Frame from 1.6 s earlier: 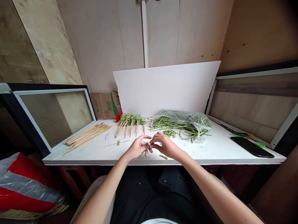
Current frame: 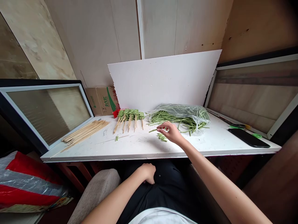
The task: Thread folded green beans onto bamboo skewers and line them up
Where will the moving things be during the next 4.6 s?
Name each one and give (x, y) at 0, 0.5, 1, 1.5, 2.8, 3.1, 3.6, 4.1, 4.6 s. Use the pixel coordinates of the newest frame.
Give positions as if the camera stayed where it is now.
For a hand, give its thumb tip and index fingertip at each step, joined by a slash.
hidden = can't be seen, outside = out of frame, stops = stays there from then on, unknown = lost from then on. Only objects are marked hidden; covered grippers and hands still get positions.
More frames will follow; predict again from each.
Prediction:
green bean length: (154, 130) (156, 129) (168, 121) (155, 129) (151, 137) (143, 138) (145, 137) (149, 138) (156, 128)
short green bean piece: hidden hidden hidden hidden (158, 125) (164, 131) hidden hidden hidden
left hand: (152, 185)/(152, 182) (158, 186)/(153, 182) (161, 140)/(156, 135) (143, 125)/(144, 125) (152, 136)/(151, 142) (145, 132)/(145, 134) (145, 133)/(146, 134) (151, 135)/(151, 135) (109, 139)/(110, 136)
right hand: (157, 129)/(157, 129) (159, 128)/(158, 128) (167, 120)/(166, 121) (158, 128)/(158, 127) (157, 127)/(156, 127) (161, 132)/(162, 131) (155, 132)/(156, 135) (150, 139)/(150, 138) (155, 129)/(155, 129)

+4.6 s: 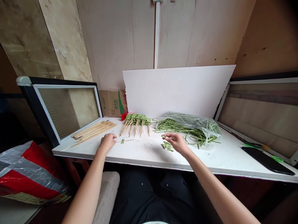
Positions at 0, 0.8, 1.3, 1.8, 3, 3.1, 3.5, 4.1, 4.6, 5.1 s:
bamboo skewer with green bean pieces: (122, 141) (136, 125) (146, 132) (146, 132) (143, 136) (143, 135) (145, 135) stops
green bean length: (164, 136) (168, 131) (170, 131) (169, 131) (162, 135) (162, 135) (163, 134) (166, 134) (165, 134) (160, 135)
left hand: (116, 141)/(117, 139) (126, 130)/(128, 130) (134, 133)/(138, 134) (135, 133)/(137, 134) (130, 136)/(132, 137) (130, 136)/(132, 137) (132, 134)/(133, 137) (133, 136)/(136, 137) stops
right hand: (164, 137)/(162, 137) (169, 133)/(168, 131) (171, 131)/(168, 129) (170, 132)/(167, 131) (164, 135)/(161, 138) (163, 136)/(160, 138) (165, 135)/(162, 137) (166, 133)/(164, 136) (166, 134)/(164, 136) (161, 136)/(159, 138)

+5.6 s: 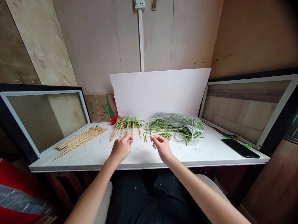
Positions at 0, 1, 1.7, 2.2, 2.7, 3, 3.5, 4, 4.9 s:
green bean length: (151, 136) (144, 138) (143, 137) (143, 135) (143, 135) (143, 135) (143, 136) (143, 135) (145, 137)
short green bean piece: hidden (155, 146) (157, 133) (158, 132) (157, 132) (156, 132) (156, 133) (156, 131) (158, 133)
right hand: (151, 136)/(151, 140) (154, 146)/(155, 147) (158, 133)/(156, 134) (160, 132)/(156, 133) (159, 133)/(156, 133) (159, 133)/(156, 133) (157, 134)/(157, 135) (158, 133)/(156, 133) (157, 133)/(158, 135)

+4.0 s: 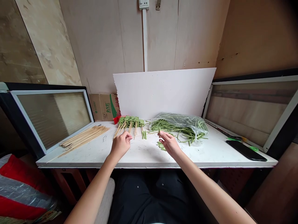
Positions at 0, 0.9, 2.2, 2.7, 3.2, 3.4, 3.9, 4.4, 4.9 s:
short green bean piece: (159, 131) (161, 133) (153, 137) (152, 138) (151, 137) (151, 136) (147, 133) (147, 133) (149, 134)
short green bean piece: hidden hidden hidden hidden hidden hidden (163, 146) (161, 135) (163, 133)
left hand: (128, 138)/(130, 139) (129, 139)/(132, 140) (130, 141)/(136, 142) (128, 141)/(135, 142) (127, 141)/(134, 141) stops
right hand: (161, 133)/(159, 133) (160, 133)/(161, 135) (153, 138)/(153, 139) (152, 139)/(152, 142) (150, 142)/(151, 141) (151, 141)/(151, 139) (163, 151)/(164, 149) (161, 136)/(160, 136) (164, 132)/(161, 132)

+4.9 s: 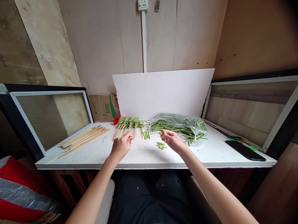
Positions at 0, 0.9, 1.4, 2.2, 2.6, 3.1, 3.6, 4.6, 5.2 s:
short green bean piece: (162, 133) (161, 134) (162, 133) (161, 134) (158, 135) (152, 135) (151, 134) (149, 134) (149, 133)
short green bean piece: hidden hidden hidden hidden hidden hidden hidden (162, 144) (161, 131)
right hand: (164, 132)/(161, 132) (162, 134)/(160, 135) (163, 131)/(161, 132) (161, 132)/(160, 134) (157, 135)/(158, 138) (152, 138)/(153, 137) (153, 138)/(152, 135) (162, 146)/(163, 146) (164, 131)/(160, 132)

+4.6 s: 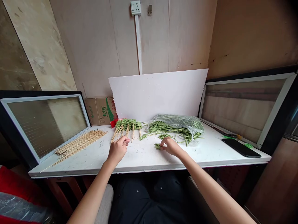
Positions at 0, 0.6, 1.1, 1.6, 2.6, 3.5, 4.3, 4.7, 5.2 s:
short green bean piece: (160, 146) (158, 132) (156, 133) (156, 133) (156, 133) (157, 133) (150, 137) (150, 136) hidden
right hand: (160, 147)/(160, 148) (160, 132)/(157, 134) (159, 133)/(155, 135) (158, 133)/(155, 135) (158, 133)/(156, 135) (159, 132)/(157, 134) (150, 139)/(151, 139) (155, 134)/(152, 138) (158, 148)/(160, 149)

